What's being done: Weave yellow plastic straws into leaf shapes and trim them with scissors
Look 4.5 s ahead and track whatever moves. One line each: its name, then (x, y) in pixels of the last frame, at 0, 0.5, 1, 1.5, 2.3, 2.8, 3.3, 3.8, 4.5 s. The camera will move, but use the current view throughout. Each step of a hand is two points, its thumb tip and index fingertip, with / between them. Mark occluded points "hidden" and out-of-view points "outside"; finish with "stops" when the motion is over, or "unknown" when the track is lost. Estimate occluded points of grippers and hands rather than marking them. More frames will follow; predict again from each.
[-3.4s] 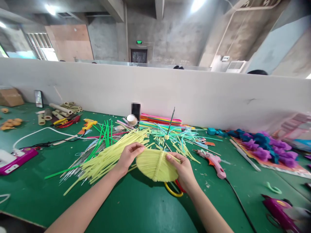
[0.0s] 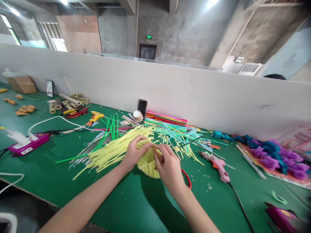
yellow woven leaf with green stem: (149, 160) (146, 162) (151, 144) (164, 155) (167, 179) (170, 185) (167, 183) (153, 168) (155, 190)
left hand: (152, 144)/(148, 142) (142, 135)/(141, 140) (134, 130)/(146, 128) unknown
right hand: (157, 152)/(152, 148) (186, 156)/(185, 148) (149, 174)/(143, 164) (142, 178)/(139, 164) (167, 163)/(161, 158) (166, 140)/(165, 144) (167, 148)/(164, 151) (175, 144)/(168, 146) (162, 152)/(164, 160)

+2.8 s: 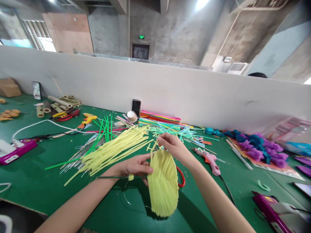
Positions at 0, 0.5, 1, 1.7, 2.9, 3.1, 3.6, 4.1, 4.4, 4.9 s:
yellow woven leaf with green stem: (163, 182) (160, 180) (147, 167) (149, 188) (149, 191) (149, 191) (148, 191) (148, 189) stops
left hand: (153, 171)/(161, 158) (149, 151)/(156, 156) (138, 140)/(150, 141) (153, 165)/(154, 162) (156, 161)/(151, 162) (156, 160)/(150, 163) (153, 161)/(151, 162) (151, 165)/(153, 160) (149, 164)/(153, 159) (154, 164)/(151, 161)
right hand: (158, 139)/(158, 142) (159, 146)/(158, 149) (168, 142)/(162, 144) (156, 150)/(158, 158) stops

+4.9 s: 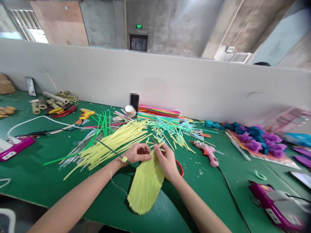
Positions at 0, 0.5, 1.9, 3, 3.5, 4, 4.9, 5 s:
left hand: (152, 157)/(149, 154) (151, 155)/(147, 157) (148, 155)/(147, 156) (147, 162)/(141, 161) (147, 162)/(142, 162) (150, 156)/(146, 156) (150, 158)/(146, 159) (151, 158)/(147, 159)
right hand: (155, 145)/(156, 151) (155, 146)/(156, 151) (152, 148)/(152, 153) (151, 149)/(150, 154) (151, 150)/(151, 151) (152, 148)/(151, 152) (155, 149)/(155, 151) (167, 147)/(171, 150)

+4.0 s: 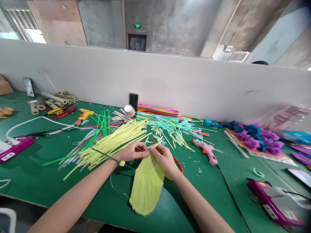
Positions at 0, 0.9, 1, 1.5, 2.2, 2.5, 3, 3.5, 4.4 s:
pink hot glue gun: (207, 149) (207, 149) (207, 149) (206, 147) (179, 139) (173, 141) stops
right hand: (151, 147)/(150, 151) (154, 148)/(155, 150) (166, 145)/(170, 149) (199, 149)/(215, 152) (176, 146)/(183, 141) (172, 148)/(176, 143) stops

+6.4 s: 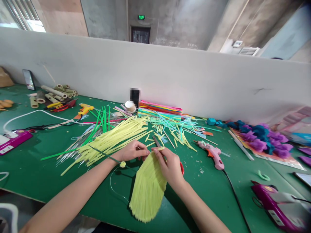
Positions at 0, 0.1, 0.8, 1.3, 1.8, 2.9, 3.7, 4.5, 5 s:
yellow woven leaf with green stem: (149, 186) (148, 187) (146, 184) (148, 191) (147, 193) (147, 190) (147, 186) (150, 187) (151, 192)
left hand: (151, 152)/(146, 159) (151, 152)/(147, 159) (149, 150)/(146, 157) (151, 155)/(148, 161) (151, 157)/(147, 163) (150, 154)/(147, 161) (149, 152)/(146, 158) (148, 160)/(144, 161) (151, 163)/(146, 165)
right hand: (156, 151)/(151, 152) (156, 154)/(151, 152) (153, 161)/(147, 154) (155, 152)/(152, 154) (153, 156)/(152, 159) (156, 152)/(153, 154) (160, 148)/(159, 153) (155, 153)/(154, 157) (152, 156)/(153, 159)

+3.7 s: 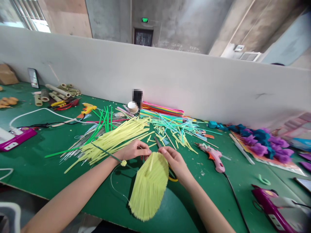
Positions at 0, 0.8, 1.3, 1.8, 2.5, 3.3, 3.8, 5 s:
yellow woven leaf with green stem: (149, 186) (152, 187) (153, 192) (153, 194) (153, 193) (153, 195) (154, 193) (148, 173)
left hand: (152, 152)/(148, 159) (150, 161)/(147, 162) (153, 164)/(148, 166) (153, 171)/(147, 170) (152, 170)/(145, 171) (153, 172)/(145, 173) (153, 171)/(147, 172) (147, 139)/(151, 143)
right hand: (163, 149)/(161, 154) (157, 154)/(156, 158) (155, 157)/(155, 160) (154, 157)/(156, 162) (155, 156)/(154, 159) (155, 155)/(155, 158) (171, 146)/(167, 151) (178, 145)/(177, 146)

